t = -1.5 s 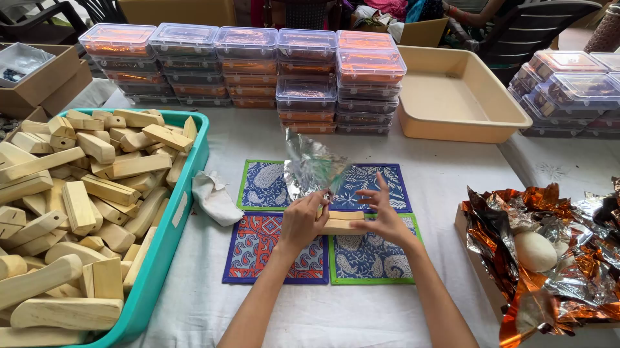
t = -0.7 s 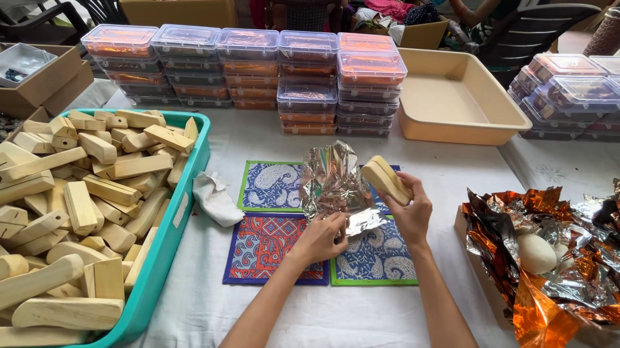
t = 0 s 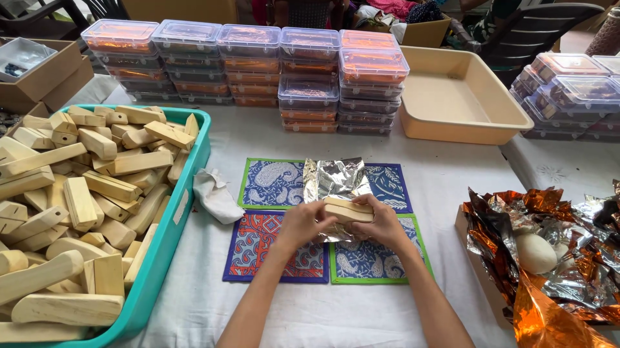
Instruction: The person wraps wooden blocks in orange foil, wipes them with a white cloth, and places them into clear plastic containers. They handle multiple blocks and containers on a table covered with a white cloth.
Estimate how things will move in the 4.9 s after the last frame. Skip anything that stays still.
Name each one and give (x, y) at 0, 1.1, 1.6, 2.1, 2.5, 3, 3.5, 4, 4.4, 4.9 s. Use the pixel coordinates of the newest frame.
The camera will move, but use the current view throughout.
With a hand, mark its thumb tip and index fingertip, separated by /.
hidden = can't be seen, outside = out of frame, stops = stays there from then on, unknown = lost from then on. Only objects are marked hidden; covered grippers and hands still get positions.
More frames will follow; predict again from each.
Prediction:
orange and silver foil sheet: (335, 184) (335, 187) (334, 188) (335, 189) (335, 186) (334, 186) (337, 190) (340, 200) stops
left hand: (335, 224)/(324, 225) (330, 234)/(330, 191) (320, 241)/(318, 205) (331, 232)/(333, 200) (346, 247)/(339, 239) (338, 226)/(333, 224) (330, 229)/(326, 210) (332, 220)/(327, 212) (332, 213)/(324, 212) (314, 240)/(316, 189)
right hand: (351, 226)/(354, 203) (356, 233)/(350, 206) (357, 231)/(353, 205) (355, 232)/(351, 207) (356, 227)/(350, 203) (351, 233)/(350, 201) (352, 228)/(350, 204) (358, 222)/(362, 216) (358, 215)/(361, 216) (359, 215)/(362, 219)

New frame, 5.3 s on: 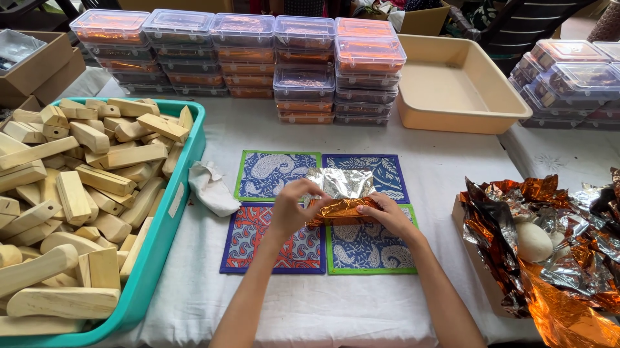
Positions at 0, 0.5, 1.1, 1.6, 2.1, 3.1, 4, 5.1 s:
left hand: (325, 196)/(322, 193) (341, 223)/(342, 206) (334, 227)/(340, 197) (331, 228)/(336, 204) (312, 232)/(317, 195) (304, 197)/(298, 180) (314, 195)/(299, 177) (317, 197)/(316, 198)
right hand: (358, 208)/(361, 211) (362, 201)/(362, 196) (351, 226)/(348, 195) (355, 229)/(350, 204) (355, 226)/(350, 197) (356, 226)/(351, 205) stops

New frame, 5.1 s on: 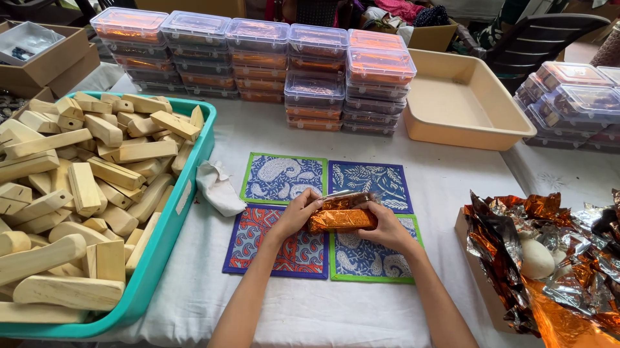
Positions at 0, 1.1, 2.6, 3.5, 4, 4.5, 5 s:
orange and silver foil sheet: (342, 214) (351, 218) (353, 218) (330, 198) (303, 166) (285, 155) (283, 159)
left hand: (322, 202)/(320, 203) (335, 215)/(336, 208) (340, 234)/(339, 210) (324, 206)/(316, 197) (288, 169)/(280, 169) (269, 155)/(264, 158) (270, 152)/(262, 143)
right hand: (359, 233)/(357, 211) (367, 216)/(364, 210) (363, 220)/(362, 210) (395, 196)/(401, 181) (387, 198)/(392, 181) (382, 199)/(385, 182) (379, 202)/(380, 184)

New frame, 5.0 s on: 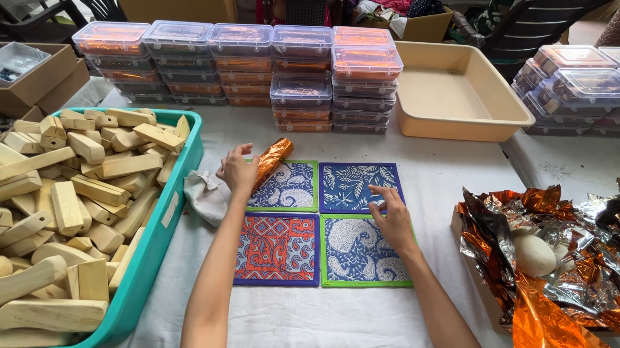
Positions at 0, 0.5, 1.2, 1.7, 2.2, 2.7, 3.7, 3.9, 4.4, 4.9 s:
white cloth: (204, 197) (204, 197) (198, 186) (237, 193) (362, 209) (347, 216) (348, 203) (343, 214) (350, 225) (346, 223)
left hand: (258, 158)/(249, 150) (271, 185)/(256, 166) (223, 195)/(223, 191) (238, 199)/(231, 194) (346, 222)/(347, 213) (342, 218)/(346, 214) (341, 221)/(336, 219) (329, 206)/(328, 208) (329, 226)/(302, 190) (348, 250)/(328, 204)
right hand: (369, 204)/(370, 185) (361, 211)/(360, 194) (360, 214)/(358, 197) (358, 215)/(356, 200) (371, 201)/(369, 194) (378, 195)/(357, 193) (360, 229)/(346, 202) (352, 227)/(350, 219) (357, 215)/(370, 190) (336, 225)/(339, 198)

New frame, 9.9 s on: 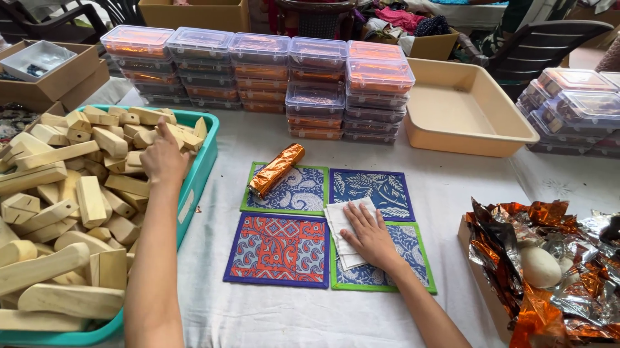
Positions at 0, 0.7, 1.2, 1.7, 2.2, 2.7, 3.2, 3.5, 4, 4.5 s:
white cloth: (353, 231) (353, 231) (356, 234) (394, 207) (364, 210) (371, 225) (365, 222) (396, 231) (386, 236) (366, 249)
wooden block: (186, 136) (182, 141) (317, 183) (352, 219) (344, 223) (348, 224) (352, 224) (378, 231) (383, 237) (346, 208)
wooden block: hidden hidden hidden hidden hidden (315, 218) (310, 236) stops
left hand: (189, 154)/(158, 118) (162, 142)/(113, 107) (319, 186)/(308, 163) (342, 224)/(330, 205) (335, 222)/(332, 217) (344, 233)/(348, 203) (355, 237)/(353, 219) (372, 251)/(369, 235) (379, 271)/(389, 249) (359, 238)/(351, 203)
right hand: (342, 233)/(345, 208) (341, 234)/(345, 209) (370, 221)/(379, 197) (411, 203)/(417, 193) (370, 222)/(369, 213) (351, 227)/(350, 210) (357, 224)/(362, 216) (397, 201)/(385, 212) (400, 202)/(380, 202) (362, 214)/(352, 208)

